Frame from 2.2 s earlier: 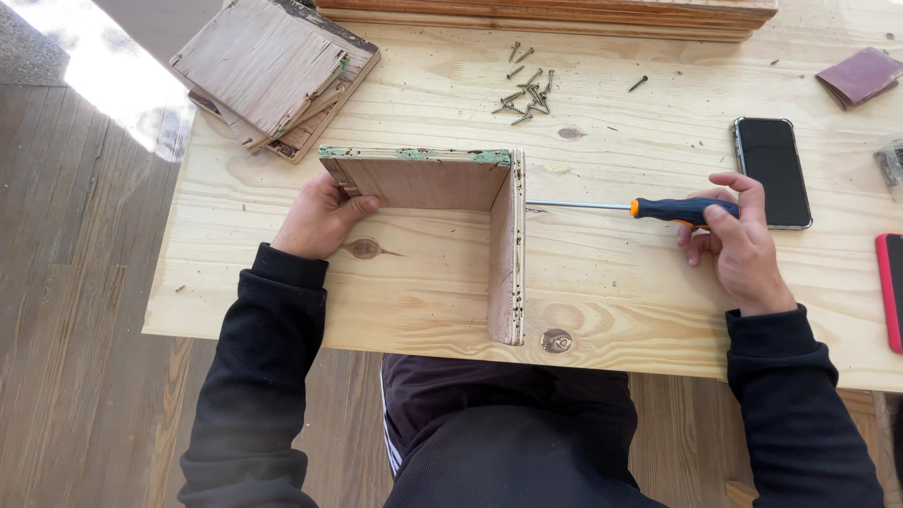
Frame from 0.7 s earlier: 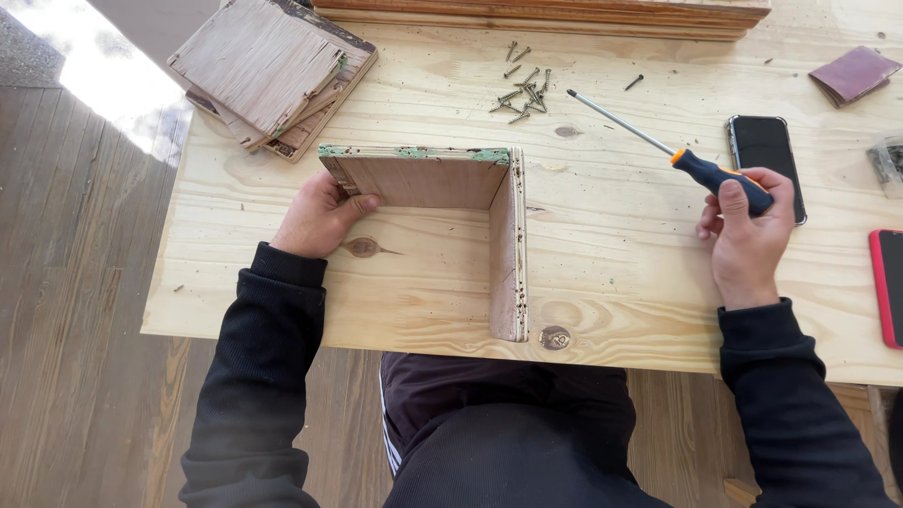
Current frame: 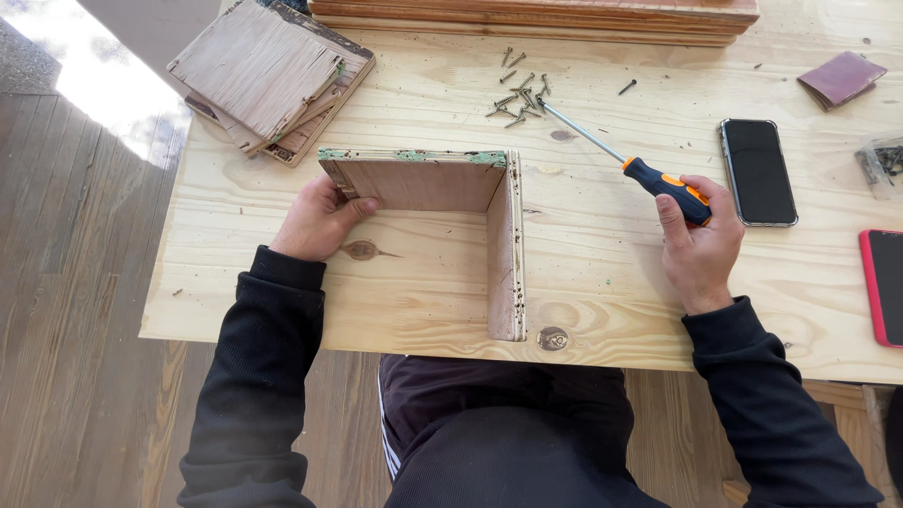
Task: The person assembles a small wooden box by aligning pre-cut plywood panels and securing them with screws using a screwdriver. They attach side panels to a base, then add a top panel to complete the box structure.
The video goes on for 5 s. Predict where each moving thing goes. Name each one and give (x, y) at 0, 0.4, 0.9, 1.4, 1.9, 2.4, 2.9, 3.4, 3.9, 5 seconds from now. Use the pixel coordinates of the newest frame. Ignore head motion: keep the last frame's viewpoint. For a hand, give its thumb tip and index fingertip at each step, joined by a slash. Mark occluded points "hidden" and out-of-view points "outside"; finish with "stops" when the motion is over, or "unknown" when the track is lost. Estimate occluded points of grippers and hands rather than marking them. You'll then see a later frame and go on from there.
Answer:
blue and orange screwdriver: (635, 169) (665, 163) (736, 188) (715, 259) (716, 280) (720, 279) (720, 280) (728, 271) (691, 254) (667, 225)
small metal screw: (542, 103) (567, 89) (578, 92) (485, 183) (483, 219) (484, 224) (496, 222) (514, 231) (530, 207) (519, 190)
left hand: (376, 202)/(378, 184) (377, 202)/(377, 183) (297, 171)/(300, 136) (498, 206)/(498, 182) (477, 220)/(500, 212) (481, 232)/(501, 226) (484, 227)/(503, 216) (507, 238)/(519, 229) (517, 267)/(544, 220) (359, 181)/(341, 142)
right hand: (663, 195)/(684, 180) (695, 196)/(719, 185) (809, 233)/(818, 213) (823, 318)/(821, 264) (813, 332)/(827, 286) (817, 319)/(817, 278) (816, 317)/(825, 282) (869, 290)/(822, 274) (784, 254)/(738, 261) (740, 217)/(721, 233)

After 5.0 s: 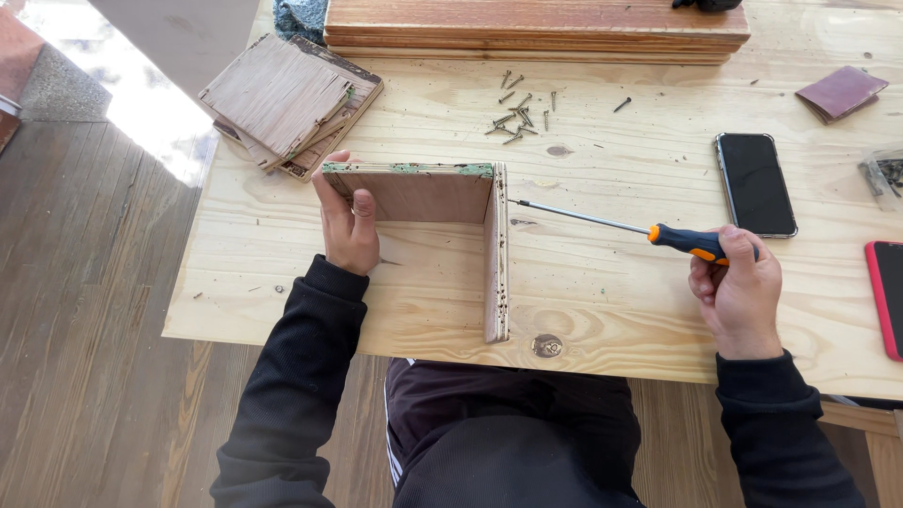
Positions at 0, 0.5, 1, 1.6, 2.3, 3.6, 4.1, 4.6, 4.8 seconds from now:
blue and orange screwdriver: (659, 234) (655, 199) (644, 199) (647, 209) (649, 209) (647, 216) stops
left hand: (358, 192)/(344, 158) (331, 183)/(343, 208) (332, 184)/(348, 207) (380, 195)/(365, 173) stops
right hand: (729, 226)/(712, 242) (735, 203)/(735, 182) (733, 166)/(692, 182) (713, 215)/(716, 184) (714, 217)/(719, 183) (725, 219)/(721, 186) (734, 206)/(710, 198) (721, 204)/(700, 201) (719, 221)/(726, 189)

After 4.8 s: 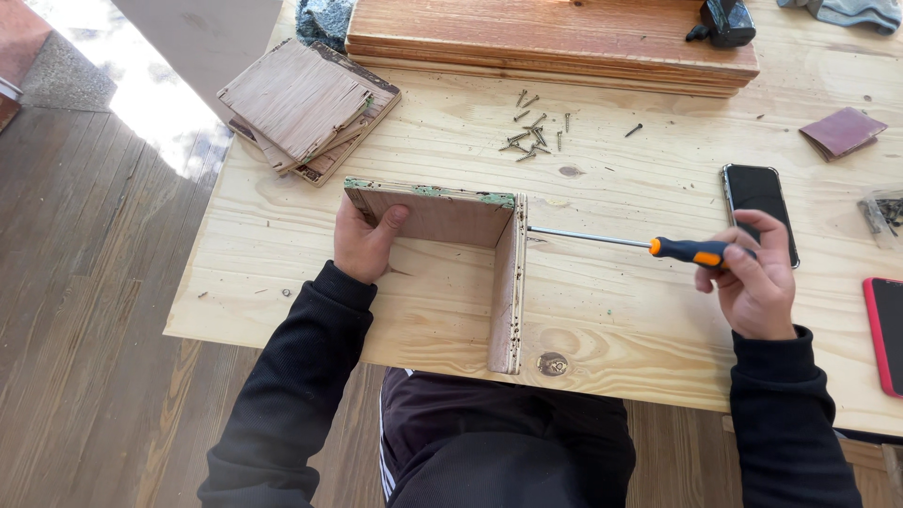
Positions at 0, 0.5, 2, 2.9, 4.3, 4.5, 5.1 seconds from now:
right hand: (733, 251)/(740, 219) (732, 267)/(734, 231) (730, 245)/(710, 222) (740, 247)/(723, 242) (694, 261)/(724, 240) (704, 258)/(719, 251) (710, 257)/(721, 249)

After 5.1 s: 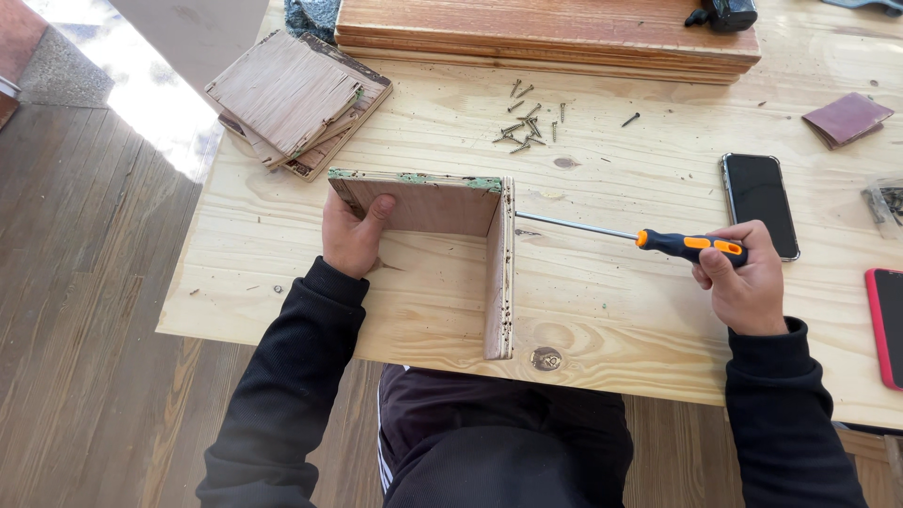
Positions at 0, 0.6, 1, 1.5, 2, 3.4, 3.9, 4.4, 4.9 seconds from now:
blue and orange screwdriver: (646, 238) (660, 213) (640, 213) (640, 219) (643, 223) (650, 231) stops
L-shaped plywood assembly: (468, 207) (468, 192) (491, 187) (501, 192) stops
left hand: (388, 196)/(371, 177) (389, 189)/(367, 176) (405, 201)/(384, 182) (338, 195)/(355, 172) (331, 179)/(359, 195) (288, 158)/(282, 167) (299, 166)/(283, 163) (278, 150)/(254, 148) (293, 124)/(245, 135)
right hand: (708, 249)/(720, 240) (709, 224)/(713, 215) (665, 246)/(686, 222) (671, 244)/(688, 224) (678, 242)/(691, 222) (668, 244)/(687, 218) stops

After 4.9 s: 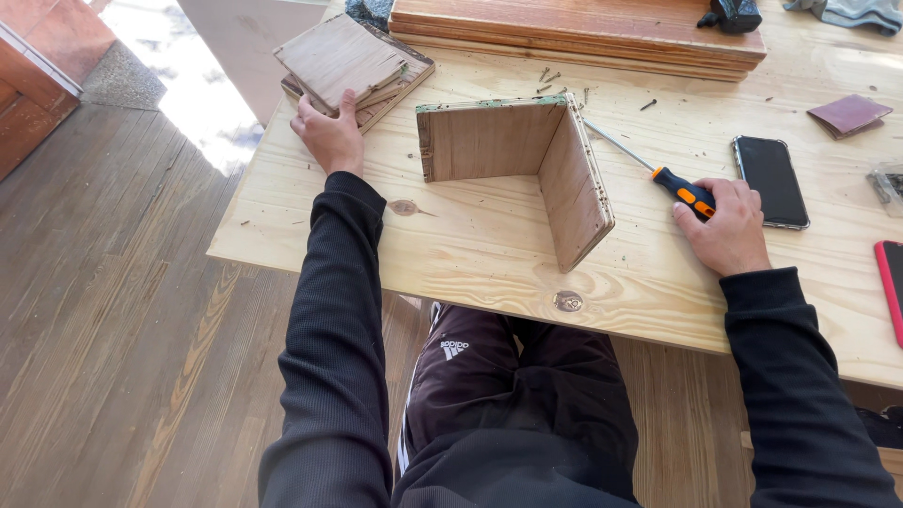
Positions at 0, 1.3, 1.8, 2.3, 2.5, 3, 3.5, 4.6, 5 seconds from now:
L-shaped plywood assembly: (533, 140) (533, 140) (533, 140) (519, 129) (505, 120) (482, 108) (475, 102) (459, 125) (472, 125)
square plywood panel: (336, 92) (274, 88) (343, 189) (416, 182) (426, 198) (445, 215) (507, 223) (570, 180) (584, 183)
left hand: (347, 87)/(303, 96) (247, 107)/(221, 105) (323, 205)/(298, 202) (452, 226)/(439, 221) (472, 252)/(447, 217) (424, 209)/(384, 170) (466, 226)/(423, 196) (517, 281)/(490, 242) (498, 209)/(476, 153)
right hand: (680, 208)/(698, 187) (681, 204)/(707, 177) (584, 279)/(613, 205) (582, 210)/(589, 184) (587, 184)/(579, 167) (569, 156)/(559, 135) (530, 146)/(528, 108) (511, 242)/(494, 232) (532, 244)/(516, 221)

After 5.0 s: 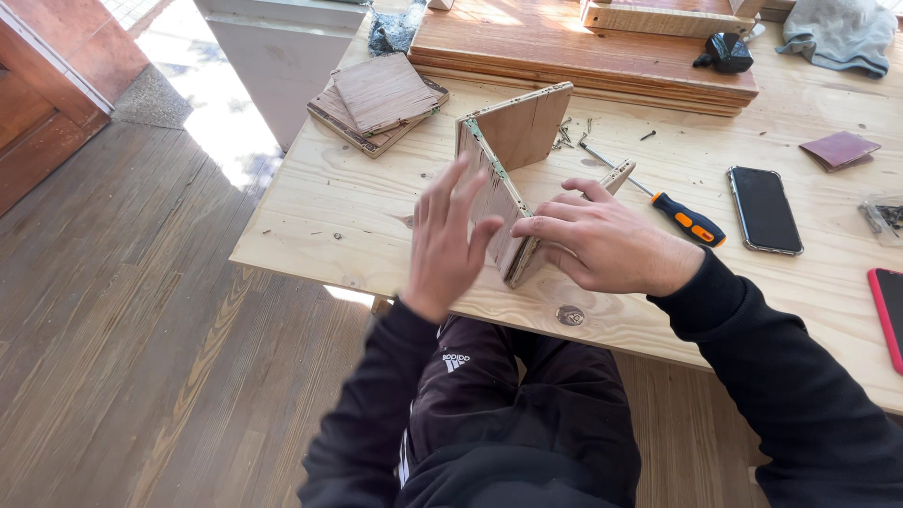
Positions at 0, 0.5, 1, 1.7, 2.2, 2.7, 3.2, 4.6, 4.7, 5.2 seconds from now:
L-shaped plywood assembly: (484, 147) (439, 150) (433, 180) (423, 212) stops
square plywood panel: (586, 200) (584, 201) (582, 207) (563, 180) (558, 174) (547, 171) (544, 172) (539, 173) (538, 173) (546, 172)
left hand: (506, 222)/(487, 172) (521, 220)/(492, 194) (545, 248)/(536, 210) (564, 233)/(544, 201) (566, 230)/(568, 203) (562, 228)/(568, 201) (563, 229)/(568, 201) (570, 228)/(567, 203) stops
right hand: (537, 256)/(522, 235) (538, 254)/(527, 205) (523, 274)/(578, 228) (532, 257)/(557, 231) (528, 264)/(551, 240) (529, 262)/(547, 240) (532, 263)/(543, 237) (535, 265)/(550, 262) (534, 264)/(550, 264) (539, 265)/(547, 250)

